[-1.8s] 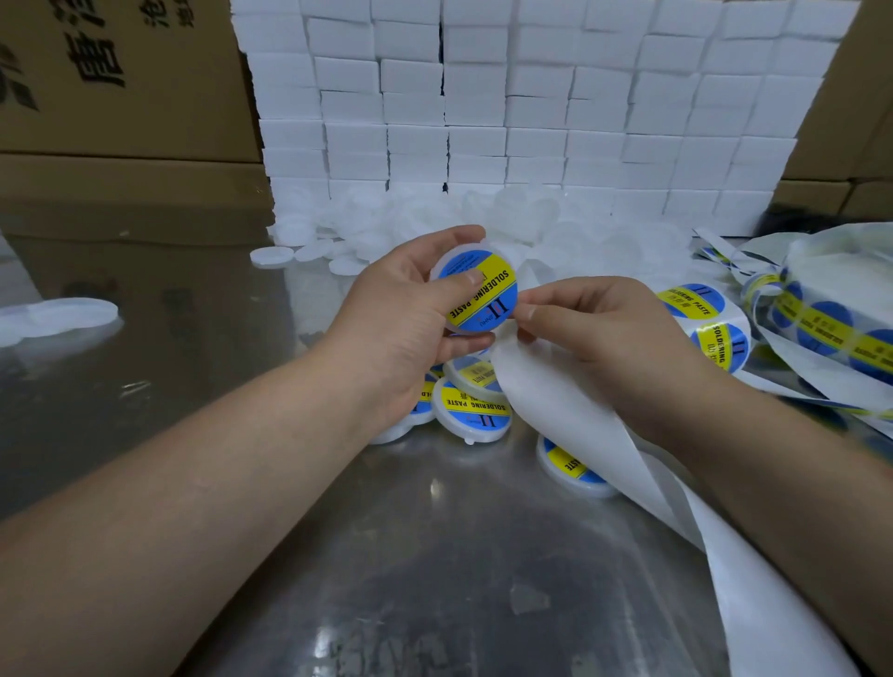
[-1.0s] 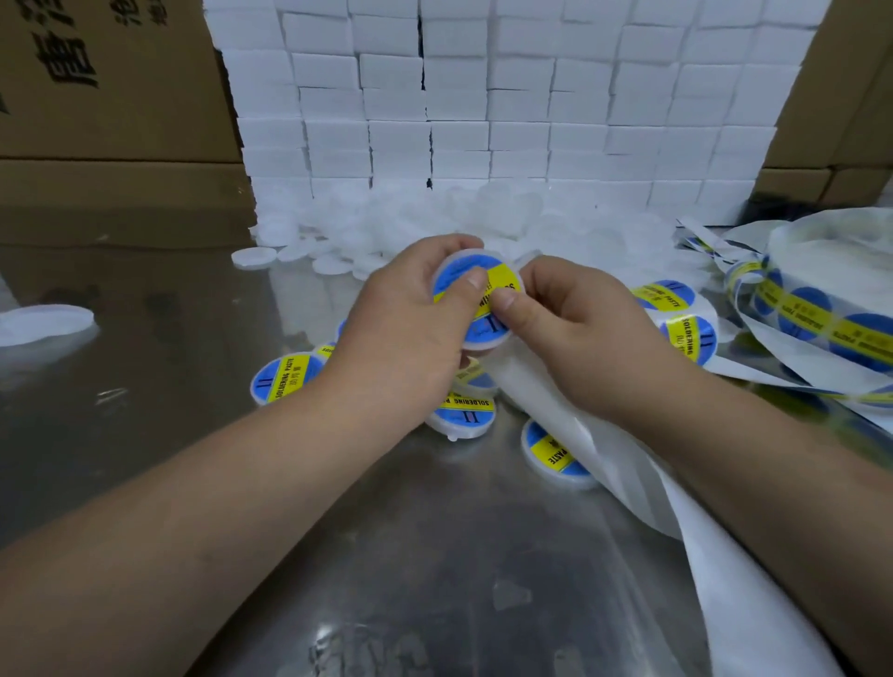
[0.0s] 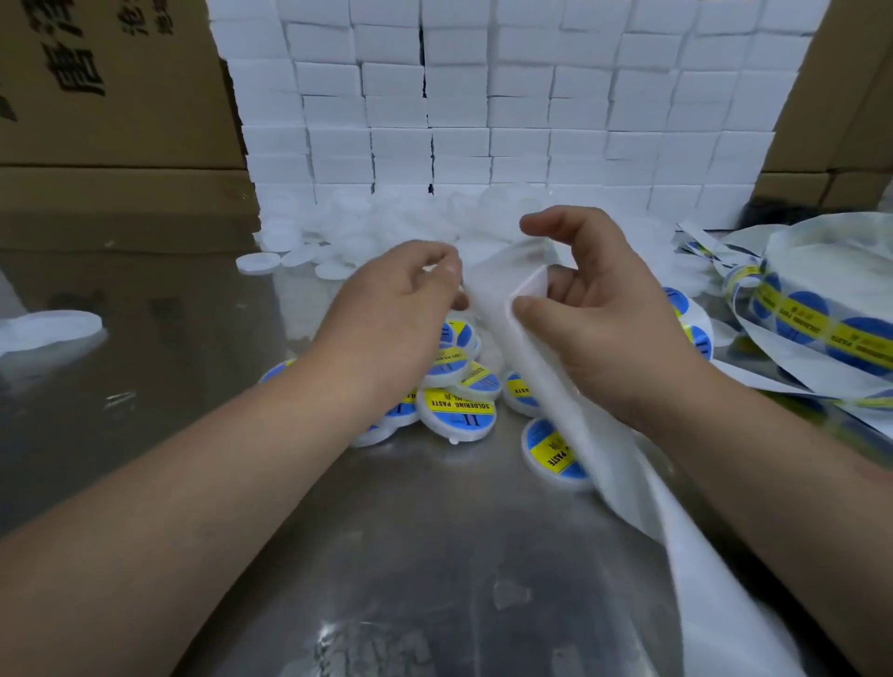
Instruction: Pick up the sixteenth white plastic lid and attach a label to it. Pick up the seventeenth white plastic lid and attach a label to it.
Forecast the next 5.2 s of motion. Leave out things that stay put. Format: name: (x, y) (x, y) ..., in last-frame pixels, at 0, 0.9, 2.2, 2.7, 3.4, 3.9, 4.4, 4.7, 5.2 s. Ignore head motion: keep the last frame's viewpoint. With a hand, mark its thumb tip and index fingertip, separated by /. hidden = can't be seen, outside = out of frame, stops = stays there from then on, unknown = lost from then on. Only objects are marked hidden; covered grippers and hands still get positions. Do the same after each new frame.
white plastic lid: hidden hidden hidden (465, 246) (459, 289) (424, 272) (400, 256) (405, 262) (412, 263)
round blue and yellow label: hidden hidden (603, 261) (565, 250) (499, 263) (488, 265) (468, 246) (472, 253) (462, 238)
long white label backing strip: (537, 342) (511, 322) (592, 342) (567, 340) (531, 355) (531, 347) (559, 303) (544, 330) (554, 346)
left hand: (453, 247)/(474, 259) (486, 246)/(514, 233) (503, 298)/(506, 287) (479, 222)/(477, 229) (482, 276)/(507, 241) (473, 246)/(475, 259) (441, 219)/(435, 224) (446, 226)/(442, 233) (426, 221)/(427, 284)
right hand: (518, 300)/(515, 225) (566, 211)/(530, 264) (603, 283)/(578, 250) (572, 280)/(559, 240) (499, 284)/(497, 307) (513, 300)/(485, 290) (592, 271)/(559, 164) (569, 274)/(513, 251) (565, 290)/(508, 254)

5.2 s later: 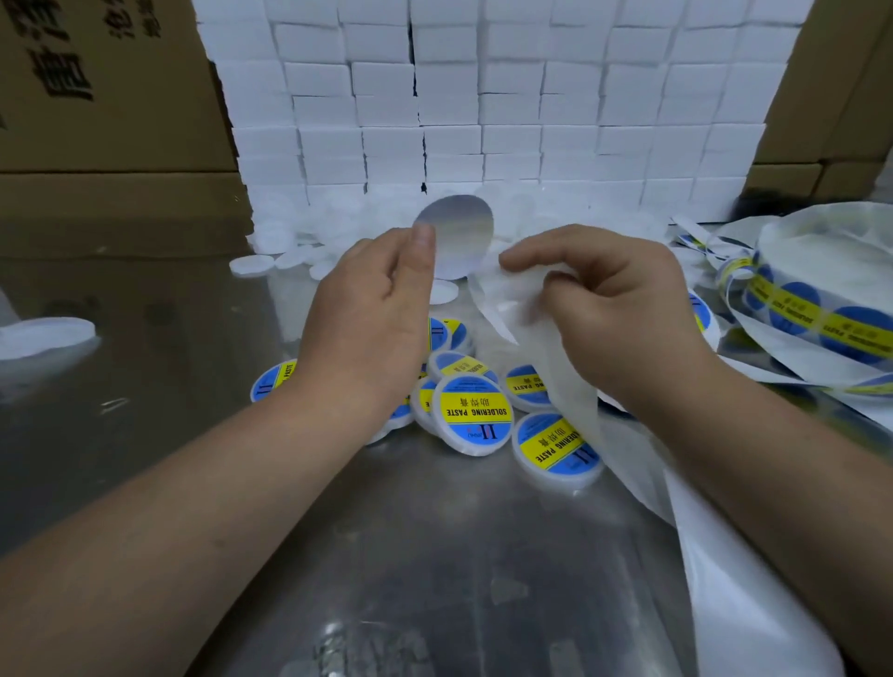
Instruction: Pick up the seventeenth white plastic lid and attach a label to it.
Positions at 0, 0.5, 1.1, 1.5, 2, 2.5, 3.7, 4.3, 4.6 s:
white plastic lid: (403, 262) (409, 262) (393, 248) (418, 256) (440, 283) (444, 280) (443, 283) (462, 278) (470, 298)
round blue and yellow label: (453, 236) (501, 255) (534, 236) (457, 296) (449, 285) (451, 286) (449, 286) (462, 277) (470, 296)
long white label backing strip: (547, 342) (557, 341) (578, 355) (552, 395) (556, 403) (555, 402) (556, 405) (558, 385) (554, 398)
left hand: (416, 220)/(419, 283) (477, 244)/(460, 219) (435, 237)/(433, 210) (404, 206)/(438, 177) (447, 225)/(475, 210) (481, 266)/(483, 211) (477, 270)/(488, 218) (484, 230)/(481, 236) (466, 239)/(496, 264)
right hand: (557, 286)/(499, 251) (539, 216)/(503, 282) (559, 227)/(543, 249) (481, 288)/(478, 301) (478, 298)/(463, 290) (477, 300)/(464, 292) (477, 303)/(461, 291) (523, 230)/(494, 297) (487, 271)/(522, 325)

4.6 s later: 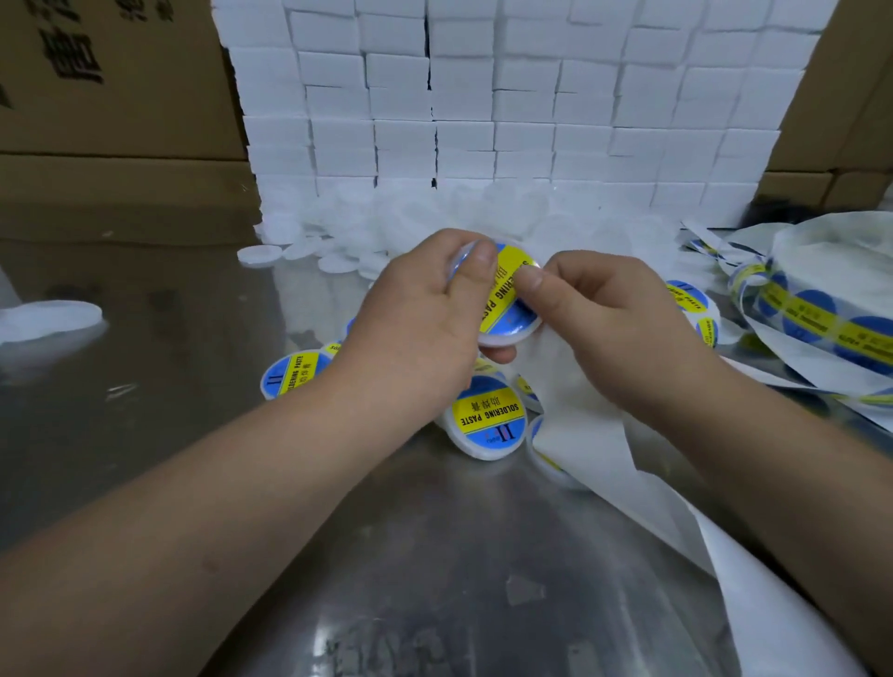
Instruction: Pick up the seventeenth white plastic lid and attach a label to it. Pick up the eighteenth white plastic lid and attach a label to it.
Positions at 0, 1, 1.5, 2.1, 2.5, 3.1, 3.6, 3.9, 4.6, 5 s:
white plastic lid: (495, 293) (423, 333) (436, 348) stops
white plastic lid: hidden hidden hidden hidden hidden hidden (467, 260) (424, 250) (468, 295) (455, 286)
round blue and yellow label: (495, 290) (423, 330) (436, 346) stops
round blue and yellow label: hidden hidden hidden (509, 216) (536, 215) (579, 230) (574, 230) (557, 234) (511, 281) (431, 216)
long white label backing strip: (572, 398) (557, 386) (534, 332) (500, 323) (527, 318) (575, 325) (571, 330) (565, 339) (552, 370) (543, 335)
left hand: (489, 233)/(519, 260) (390, 280)/(384, 319) (446, 228)/(472, 230) (443, 198)/(501, 218) (433, 190)/(530, 228) (433, 261)/(442, 257) (476, 231)/(469, 246) (411, 197)/(436, 204) (520, 296)/(496, 277) (409, 192)/(409, 247)
right hand: (507, 267)/(542, 323) (523, 277)/(512, 289) (522, 289)/(514, 242) (571, 202)/(553, 240) (519, 261)/(505, 244) (590, 289)/(556, 249) (580, 282)/(552, 257) (573, 290)/(541, 263) (526, 300)/(521, 309) (548, 288)/(542, 215)

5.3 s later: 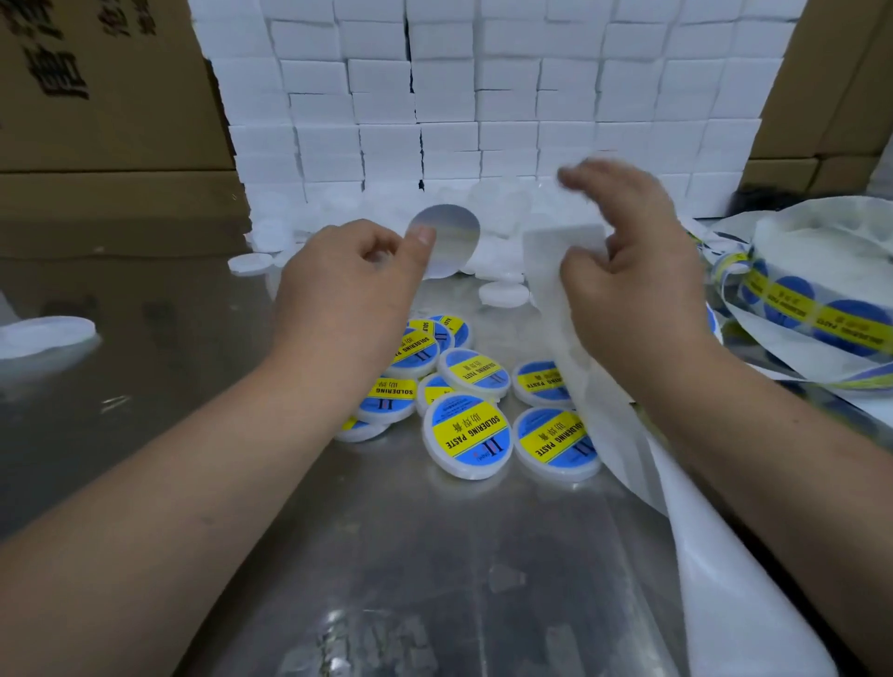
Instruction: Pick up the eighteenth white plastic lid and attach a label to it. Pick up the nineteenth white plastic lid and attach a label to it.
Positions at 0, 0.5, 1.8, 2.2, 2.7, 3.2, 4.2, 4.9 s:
white plastic lid: (422, 279) (399, 265) (438, 274) (440, 274) (439, 276) (437, 263) (405, 331) (406, 346)
round blue and yellow label: (442, 240) (482, 267) (445, 277) (446, 278) (445, 280) (437, 262) (405, 330) (406, 343)
long white label backing strip: (561, 314) (555, 343) (541, 381) (538, 380) (542, 382) (545, 357) (544, 341) (478, 337)
left hand: (425, 213)/(421, 257) (493, 266)/(436, 254) (425, 216)/(467, 218) (457, 228)/(475, 214) (465, 248)/(481, 218) (441, 211)/(459, 222) (397, 290)/(411, 297) (445, 214)/(463, 210)
right hand: (578, 254)/(541, 170) (537, 220)/(506, 279) (481, 298)/(461, 291) (481, 297)/(460, 290) (477, 297)/(454, 293) (503, 232)/(497, 283) (501, 285)/(471, 242) (508, 288)/(456, 256)

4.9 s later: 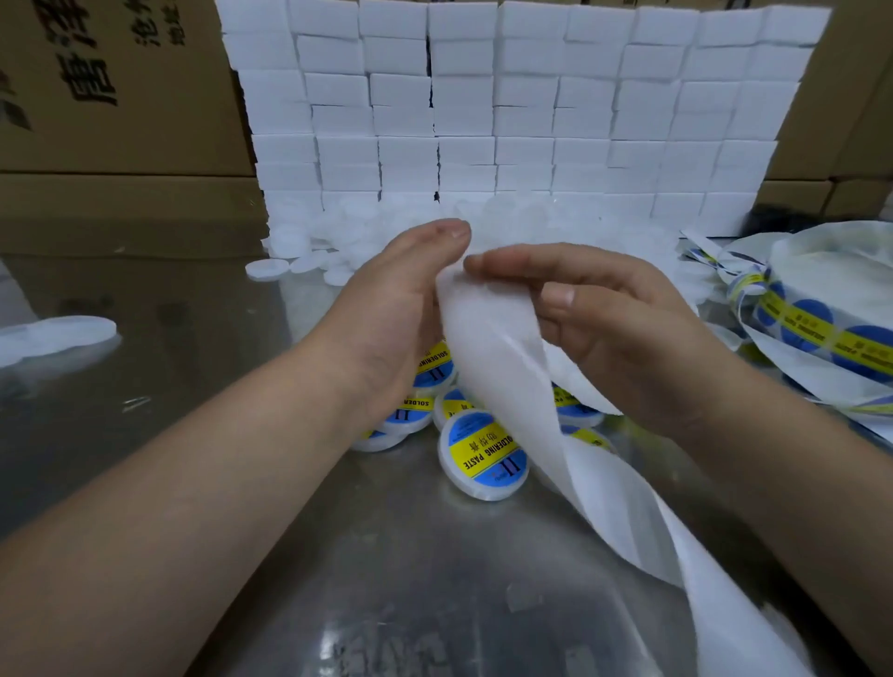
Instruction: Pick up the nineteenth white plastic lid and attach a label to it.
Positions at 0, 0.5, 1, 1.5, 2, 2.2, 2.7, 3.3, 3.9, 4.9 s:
white plastic lid: hidden hidden hidden hidden hidden hidden hidden (428, 220) (461, 305) (395, 278)
round blue and yellow label: hidden (439, 248) (512, 264) (587, 248) (582, 247) (579, 248) (572, 254) (549, 257) (509, 265) (462, 262)
long white label backing strip: (500, 352) (497, 368) (534, 382) (587, 342) (579, 332) (577, 334) (570, 333) (556, 339) (550, 357) (567, 323)
left hand: (470, 230)/(488, 226) (430, 205)/(466, 218) (446, 200)/(544, 222) (417, 228)/(447, 211) (452, 270)/(452, 255) (437, 246)/(434, 245) (430, 274)/(417, 266) (427, 178)/(434, 183) (501, 300)/(502, 258) (438, 244)/(429, 269)
right hand: (533, 305)/(482, 272) (553, 245)/(521, 283) (499, 303)/(477, 287) (595, 304)/(588, 296) (595, 303)/(565, 286) (591, 298)/(561, 281) (584, 301)/(552, 284) (556, 305)/(526, 287) (529, 300)/(516, 308) (579, 285)/(537, 241)

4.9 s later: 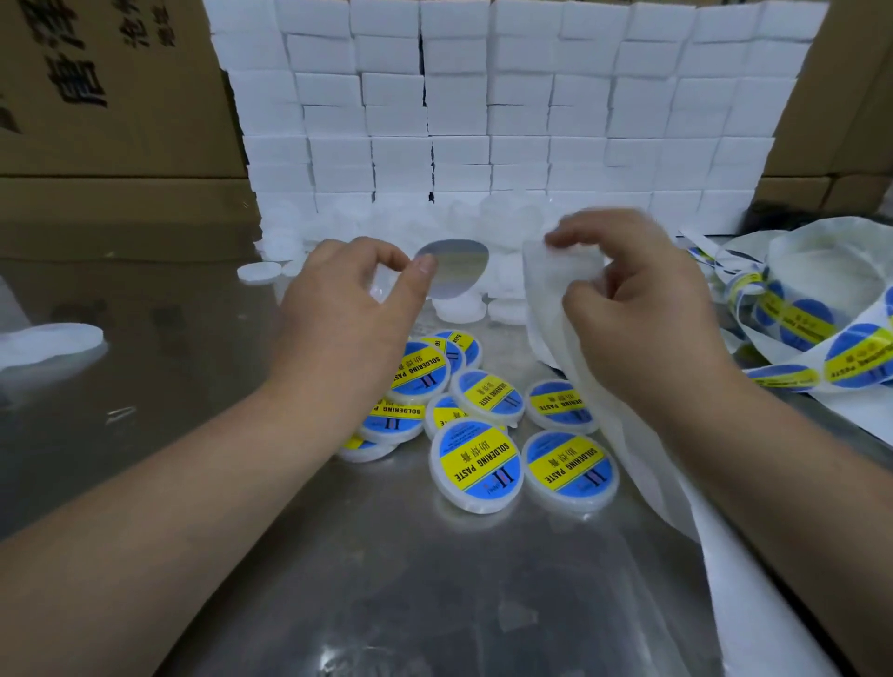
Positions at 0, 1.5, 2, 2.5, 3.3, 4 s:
white plastic lid: (384, 283) (409, 281) (441, 297) (444, 297) (423, 276) (442, 302)
round blue and yellow label: (452, 267) (474, 301) (453, 298) (452, 301) (426, 276) (444, 302)
long white label backing strip: (561, 328) (551, 389) (537, 391) (538, 395) (554, 389) (553, 372)
left hand: (427, 248)/(418, 274) (410, 272)/(427, 239) (425, 253)/(458, 228) (456, 272)/(459, 227) (429, 250)/(443, 200) (439, 264)/(460, 258)
right hand: (573, 288)/(529, 245) (501, 303)/(487, 314) (488, 324)/(477, 320) (483, 327)/(466, 325) (512, 290)/(503, 329) (503, 282)/(496, 321)

